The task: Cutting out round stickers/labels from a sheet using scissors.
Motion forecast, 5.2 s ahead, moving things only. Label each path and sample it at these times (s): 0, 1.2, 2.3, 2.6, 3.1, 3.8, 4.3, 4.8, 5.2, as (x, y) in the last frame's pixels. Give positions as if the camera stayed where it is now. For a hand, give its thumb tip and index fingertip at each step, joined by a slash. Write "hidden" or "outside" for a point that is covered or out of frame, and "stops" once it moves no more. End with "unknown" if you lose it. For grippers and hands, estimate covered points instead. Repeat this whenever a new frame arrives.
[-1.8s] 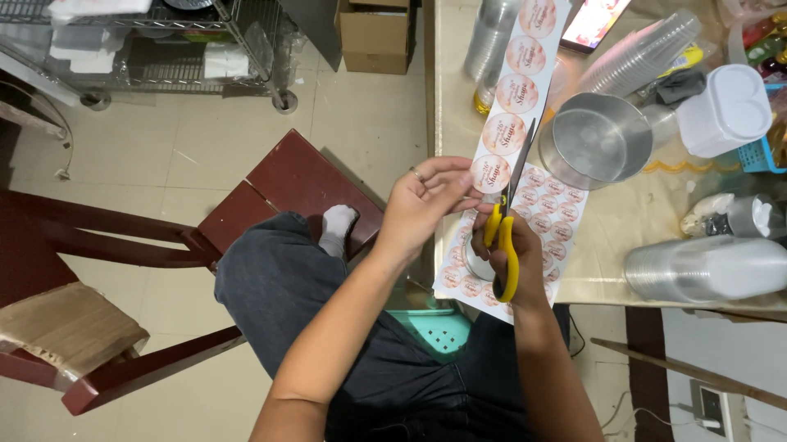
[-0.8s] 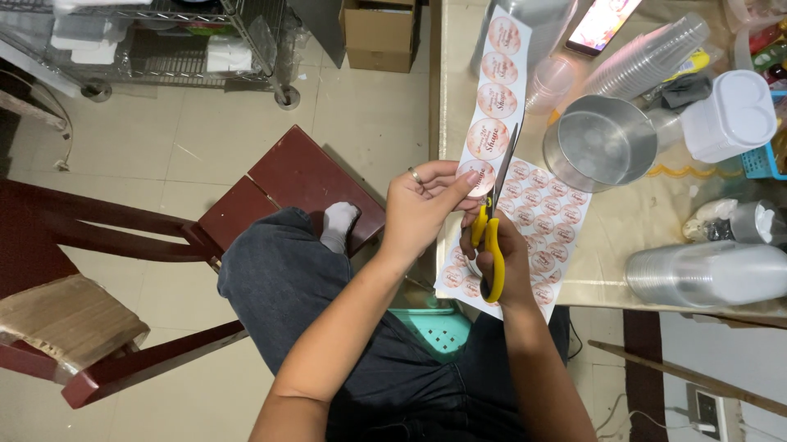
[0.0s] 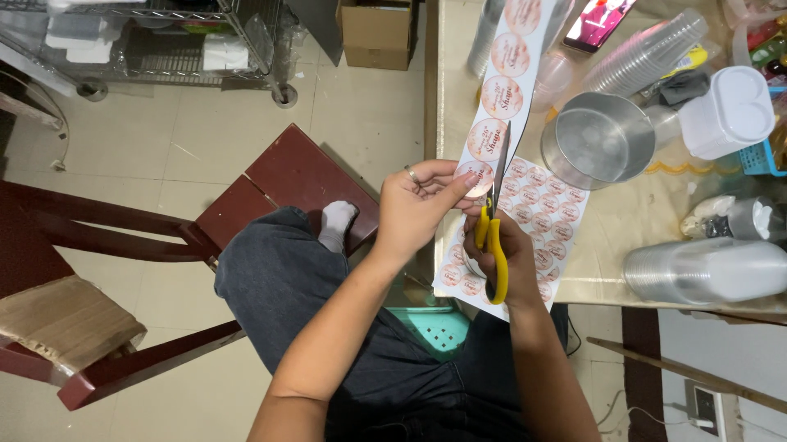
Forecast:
yellow-handled scissors: (491, 211) (498, 199) (473, 218) (486, 230) (493, 214) (485, 198) (478, 209) stops
strip of round pink stickers: (502, 97) (493, 87) (466, 103) (479, 117) (488, 95) (478, 83) (452, 93) (450, 101) (458, 99)
right hand: (480, 255)/(471, 213) (490, 243)/(479, 213) (466, 242)/(454, 229) (485, 274)/(464, 233) (492, 262)/(469, 223) (482, 244)/(463, 200) (472, 249)/(461, 208) (483, 248)/(457, 210) (499, 253)/(452, 216)

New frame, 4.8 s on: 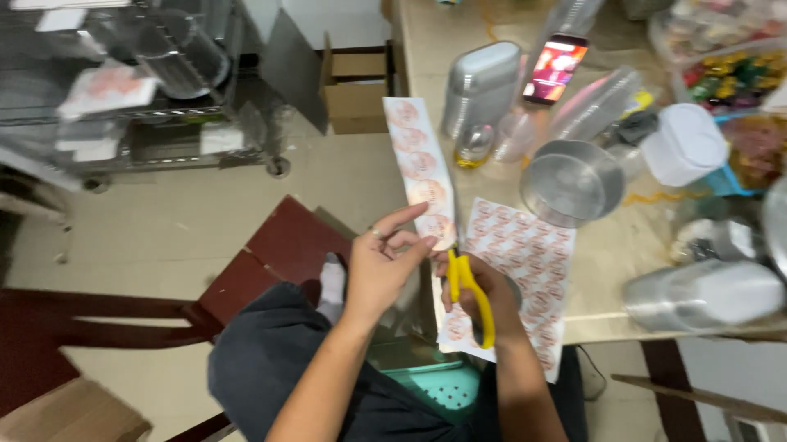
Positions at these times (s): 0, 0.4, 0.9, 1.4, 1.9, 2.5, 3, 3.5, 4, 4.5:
strip of round pink stickers: (421, 172) (427, 171) (438, 169) (457, 169) (451, 162) (453, 166) (452, 179) (454, 177) (475, 164) (470, 167)
left hand: (428, 243)/(422, 208) (430, 246)/(425, 208) (430, 245)/(416, 209) (425, 230)/(411, 200) (423, 228)/(402, 194) (421, 228)/(400, 191) (419, 231)/(403, 194) (418, 230)/(403, 194) (429, 224)/(435, 225) (437, 227)/(440, 229)
right hand: (467, 296)/(442, 262) (480, 300)/(438, 268) (464, 309)/(438, 268) (465, 308)/(433, 263) (454, 307)/(431, 259) (454, 305)/(434, 260) (456, 308)/(434, 262) (447, 303)/(434, 264) (443, 287)/(448, 254) (442, 287)/(446, 257)

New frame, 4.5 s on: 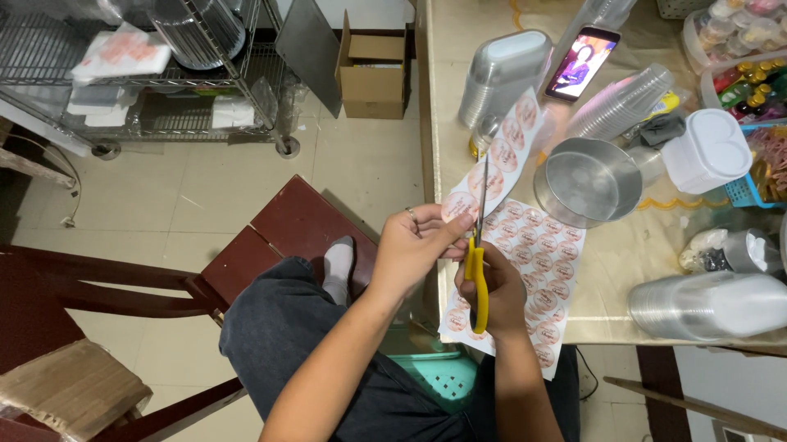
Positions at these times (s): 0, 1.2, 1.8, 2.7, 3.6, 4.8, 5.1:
strip of round pink stickers: (502, 157) (501, 158) (509, 170) (517, 169) (525, 178) (528, 188) (527, 190)
right hand: (460, 279)/(463, 248) (467, 288)/(461, 245) (473, 291)/(460, 248) (483, 296)/(460, 252) (479, 298)/(461, 252) (486, 304)/(462, 252) (485, 304)/(462, 253)

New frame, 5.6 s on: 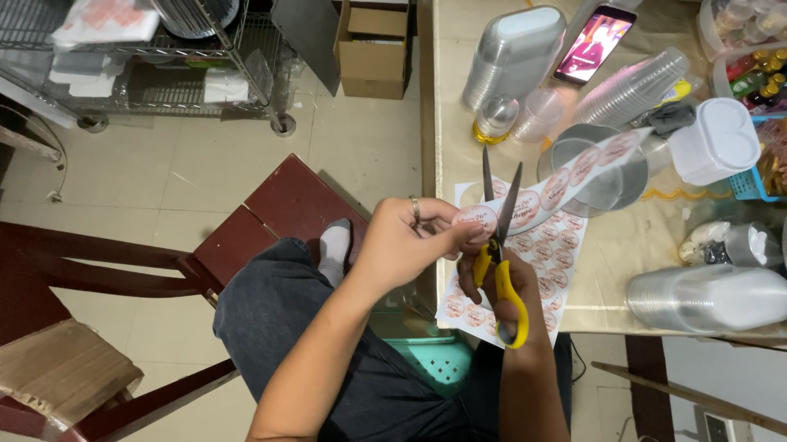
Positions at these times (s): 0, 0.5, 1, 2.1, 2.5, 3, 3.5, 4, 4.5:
strip of round pink stickers: (557, 189) (550, 192) (545, 194) (543, 199) (542, 201) (545, 207) (543, 209) (557, 198) (552, 219)
left hand: (470, 228)/(472, 229) (468, 226)/(469, 229) (464, 223)/(464, 224) (465, 224)/(467, 229) (464, 224)/(463, 230) (463, 225)/(462, 232) (461, 227)/(459, 232) (483, 220)/(482, 214) (470, 220)/(467, 223)
right hand: (520, 316)/(465, 254) (505, 308)/(464, 247) (498, 302)/(466, 248) (516, 304)/(462, 253) (510, 301)/(462, 253) (511, 305)/(462, 254) (504, 306)/(463, 258) (505, 298)/(474, 253) (498, 302)/(470, 249)

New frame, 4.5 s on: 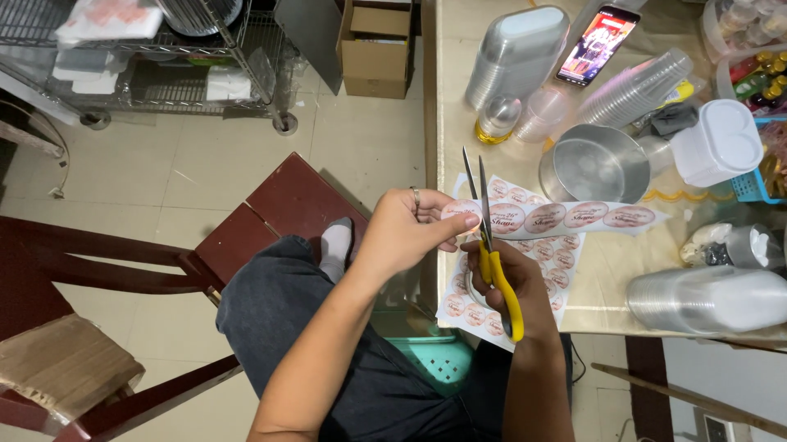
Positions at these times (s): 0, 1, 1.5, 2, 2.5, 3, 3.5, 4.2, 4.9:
yellow-handled scissors: (487, 242) (497, 238) (495, 243) (495, 244) (493, 245) (502, 236) stops
strip of round pink stickers: (553, 217) (558, 212) (560, 250) (555, 247) (555, 245) (546, 245) (539, 243) (526, 235) hidden
single round pink sticker: hidden hidden (469, 213) (468, 216) (466, 217) (482, 201) (486, 202) (485, 204) (479, 205)
left hand: (470, 218)/(467, 220) (484, 214)/(483, 216) (475, 213)/(477, 214) (472, 216)/(472, 218) (471, 217)/(470, 222) (483, 209)/(482, 207) (487, 204)/(493, 212) (487, 207)/(486, 221) (482, 210)/(473, 228)
right hand: (498, 300)/(470, 247) (503, 287)/(481, 244) (498, 295)/(479, 246) (498, 297)/(478, 247) (492, 298)/(479, 251) (493, 276)/(486, 243) (507, 285)/(488, 246) (507, 292)/(492, 243) (487, 285)/(487, 244)

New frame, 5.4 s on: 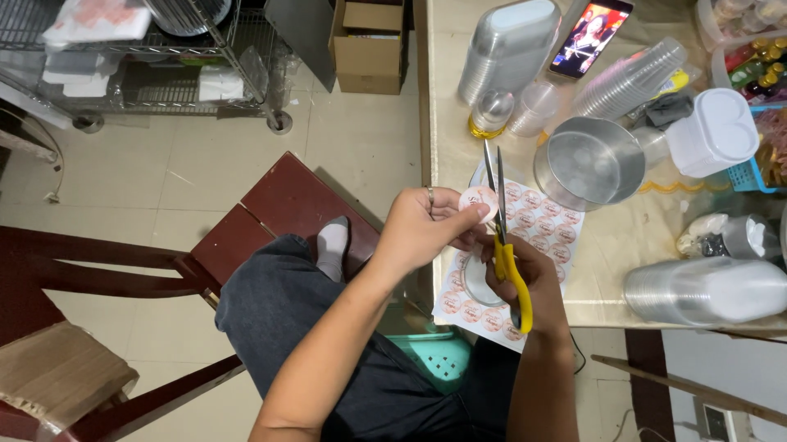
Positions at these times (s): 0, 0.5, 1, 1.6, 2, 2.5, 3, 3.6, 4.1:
yellow-handled scissors: (502, 238) (507, 239) (504, 239) (508, 230) (554, 230) (556, 229) (557, 228) (560, 230) (567, 229)
single round pink sticker: (478, 204) (482, 205) (478, 205) (475, 194) (493, 213) (506, 225) (508, 229) (513, 229) (511, 235)
left hand: (480, 209)/(474, 225) (485, 211)/(482, 224) (480, 210)/(478, 222) (480, 199)/(476, 206) (488, 214)/(485, 213) (504, 231)/(499, 215) (501, 225)/(498, 220) (513, 245)/(523, 215) (508, 236)/(514, 221)
right hand: (495, 282)/(485, 238) (500, 285)/(489, 238) (486, 284)/(487, 242) (493, 247)/(495, 237) (519, 238)/(537, 228) (519, 237)/(539, 227) (518, 242)/(536, 228) (530, 239)/(542, 230) (533, 242)/(549, 231)

